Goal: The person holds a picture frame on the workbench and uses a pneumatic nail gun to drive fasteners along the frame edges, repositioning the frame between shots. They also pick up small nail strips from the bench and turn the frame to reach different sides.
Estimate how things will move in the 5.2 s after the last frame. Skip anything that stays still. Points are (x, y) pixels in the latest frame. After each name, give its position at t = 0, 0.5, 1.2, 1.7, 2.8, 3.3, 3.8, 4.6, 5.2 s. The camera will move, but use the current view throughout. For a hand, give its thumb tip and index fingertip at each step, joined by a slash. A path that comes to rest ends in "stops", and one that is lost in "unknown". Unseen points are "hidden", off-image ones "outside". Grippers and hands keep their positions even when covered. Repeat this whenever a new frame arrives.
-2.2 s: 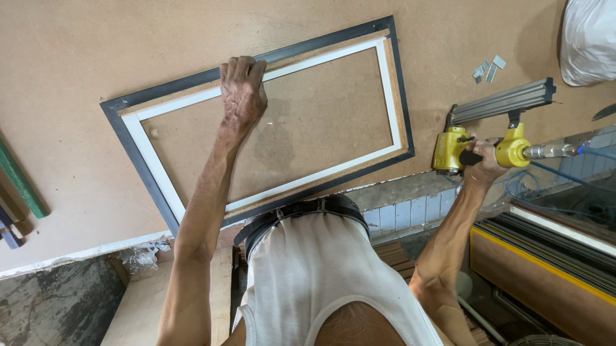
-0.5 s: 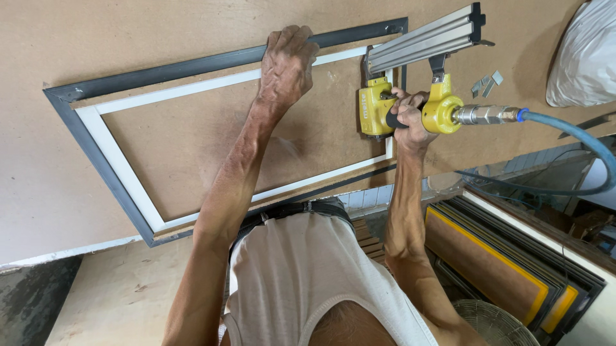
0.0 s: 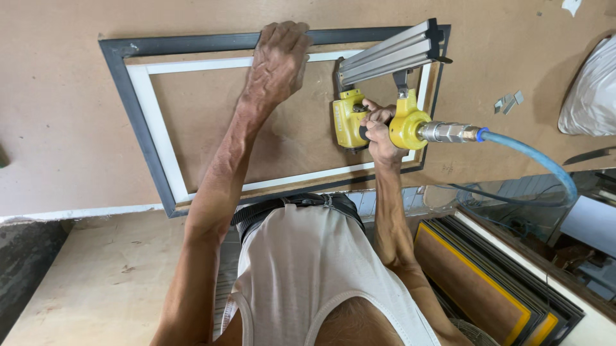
yellow pneumatic nail gun: (383, 106) (373, 101) (274, 110) (246, 110) (327, 90) (306, 89) (305, 84) (310, 85) (259, 59)
black picture frame with white border: (274, 120) (284, 114) (299, 115) (307, 116) (291, 102) (291, 102) (291, 102) (280, 101) (281, 100)
long wooden strip: (274, 53) (274, 51) (287, 49) (280, 50) (282, 30) stops
left hand: (306, 50)/(311, 35) (300, 44)/(309, 43) (201, 56)/(205, 42) (212, 55)/(216, 37) (19, 92)/outside unknown
right hand: (373, 123)/(382, 124) (372, 118)/(378, 116) (291, 130)/(297, 123) (279, 130)/(285, 117) (338, 96)/(342, 84) (315, 87)/(318, 81) (319, 86)/(321, 76) (323, 90)/(326, 85) (289, 66)/(289, 57)

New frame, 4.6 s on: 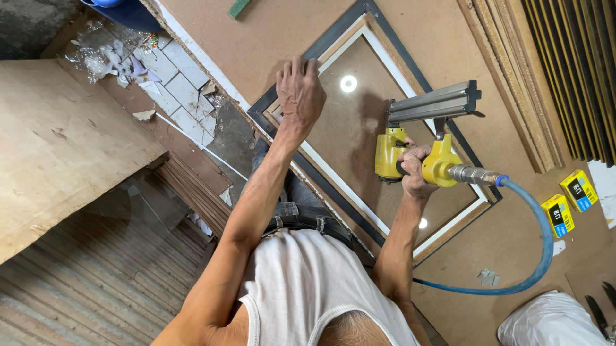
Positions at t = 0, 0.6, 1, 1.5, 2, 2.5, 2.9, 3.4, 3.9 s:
yellow pneumatic nail gun: (422, 144) (415, 100) (403, 61) (402, 63) (352, 101) (353, 102) (381, 137) (465, 312) (464, 288)
black picture frame with white border: (371, 139) (369, 139) (365, 131) (363, 132) (365, 131) (367, 135) (367, 136) (375, 146) (412, 145)
long wooden strip: (426, 104) (426, 104) (426, 104) (426, 104) (426, 104) (426, 104) (426, 104) (421, 111) (475, 106)
short wooden strip: (320, 62) (321, 66) (327, 69) (329, 73) (320, 73) (322, 68) (318, 70) (295, 48) (345, 40)
left hand: (310, 74)/(315, 62) (313, 71)/(316, 60) (319, 76)/(318, 64) (319, 80)/(318, 68) (301, 99)/(295, 86) (302, 98)/(296, 88) (295, 95)/(293, 88) (279, 70)/(273, 51) (332, 70)/(342, 27)
right hand: (411, 158)/(417, 157) (415, 123)/(422, 118) (411, 90)/(417, 84) (413, 97)/(417, 89) (367, 131)/(373, 128) (368, 131)/(374, 128) (391, 165)/(397, 157) (468, 321)/(461, 321) (372, 255)/(364, 242)

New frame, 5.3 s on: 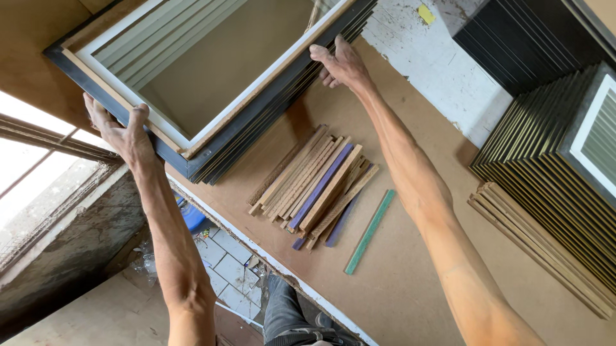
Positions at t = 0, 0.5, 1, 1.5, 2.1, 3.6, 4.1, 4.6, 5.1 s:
black picture frame with white border: (212, 53) (323, 51) hidden hidden hidden hidden hidden hidden hidden
black picture frame with white border: (599, 130) (599, 130) outside (602, 230) (456, 335) (458, 337) stops
long wooden strip: hidden hidden hidden hidden (490, 241) (485, 254) (470, 252) (441, 278) (452, 287)
left hand: (143, 110)/(95, 90) (230, 162)/(215, 150) (510, 138)/(518, 131) (493, 127)/(499, 120) (341, 272)/(330, 272) (519, 271)/(516, 266) (505, 271)/(508, 269) (469, 300)/(478, 297) (495, 319)/(502, 313)
right hand: (311, 52)/(342, 34) (541, 240)/(543, 232) unknown

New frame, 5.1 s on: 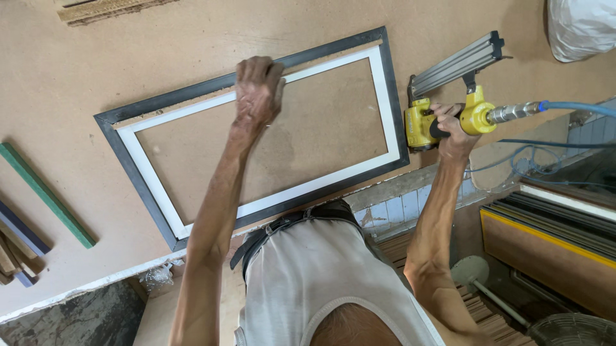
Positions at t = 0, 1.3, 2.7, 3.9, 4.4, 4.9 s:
yellow pneumatic nail gun: (449, 106) (382, 79) (286, 108) (146, 154) (175, 157) (240, 135)
black picture frame with white border: (265, 139) (257, 152) (253, 145) (256, 143) (260, 140) (247, 141)
long wooden strip: (252, 84) (243, 94) (244, 86) (238, 86) (239, 85) (231, 68)
left hand: (283, 78)/(280, 65) (314, 64)/(312, 62) (246, 77)/(248, 76) (162, 105)/(163, 91) (159, 103)/(161, 88) (30, 207)/outside
right hand: (444, 120)/(449, 117) (394, 101)/(400, 94) (328, 120)/(332, 111) (232, 152)/(234, 140) (251, 153)/(255, 139) (289, 116)/(291, 104)

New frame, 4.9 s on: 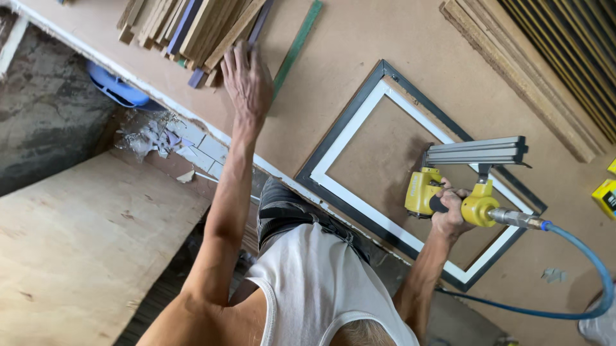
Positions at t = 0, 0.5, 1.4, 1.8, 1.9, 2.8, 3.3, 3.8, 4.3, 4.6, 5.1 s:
yellow pneumatic nail gun: (457, 185) (449, 169) (445, 171) (444, 150) (439, 137) (432, 107) (401, 145) (394, 149) (430, 176) (501, 261) (500, 303)
black picture frame with white border: (414, 178) (414, 178) (414, 178) (414, 178) (414, 178) (401, 170) (400, 176) (402, 172) (403, 177) (412, 177) (428, 138)
long wooden strip: (457, 137) (457, 137) (457, 137) (457, 137) (457, 137) (457, 137) (457, 137) (457, 137) (457, 137) (460, 139) (497, 102)
short wooden strip: hidden hidden (349, 116) (350, 117) (349, 116) (353, 115) (348, 125) (351, 120) (348, 121) (353, 114) (477, 104)
left hand: (261, 52)/(254, 32) (266, 64)/(266, 59) (337, 123)/(336, 114) (339, 122)/(339, 115) (340, 122)/(340, 115) (343, 127)/(344, 120) (334, 144)/(329, 135) (338, 148)/(330, 139) (329, 145)/(327, 139) (327, 132)/(326, 113) (356, 60)/(360, 25)
right hand: (451, 194)/(463, 191) (441, 177)/(448, 175) (437, 184)/(441, 185) (438, 167)/(447, 167) (437, 155)/(445, 155) (432, 126)/(442, 127) (407, 164)/(410, 161) (399, 166)/(403, 167) (431, 198)/(437, 192) (493, 272)/(505, 270) (493, 308)/(502, 310)

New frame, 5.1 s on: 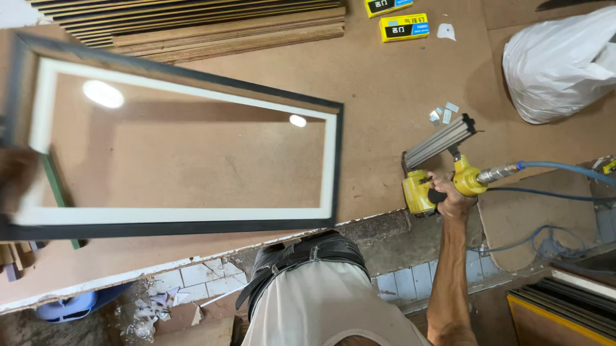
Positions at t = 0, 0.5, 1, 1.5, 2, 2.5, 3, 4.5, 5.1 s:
black picture frame with white border: (183, 144) (245, 111) (251, 171) (259, 172) (280, 169) stops
long wooden strip: (193, 79) (263, 157) (280, 212) (303, 220) (332, 221) stops
short wooden strip: (23, 135) (305, 3) (367, 138) (379, 143) (380, 154) stops
long wooden strip: hidden hidden hidden hidden (231, 50) (227, 54) (230, 65) (250, 96) (251, 105)
left hand: (75, 157)/(59, 137) outside (345, 103)/(344, 93) (259, 111)/(255, 99) (253, 105)/(245, 91) (242, 58)/(232, 42) (236, 61)/(232, 53) (246, 98)/(246, 88) (260, 105)/(262, 98)
right hand: (441, 182)/(449, 176) (429, 178)/(435, 174) (433, 178)/(440, 172) (435, 172)/(438, 174) (434, 171)/(438, 173) (428, 180)/(432, 178) (431, 177)/(433, 178) (433, 180)/(442, 176) (438, 189)/(445, 186)

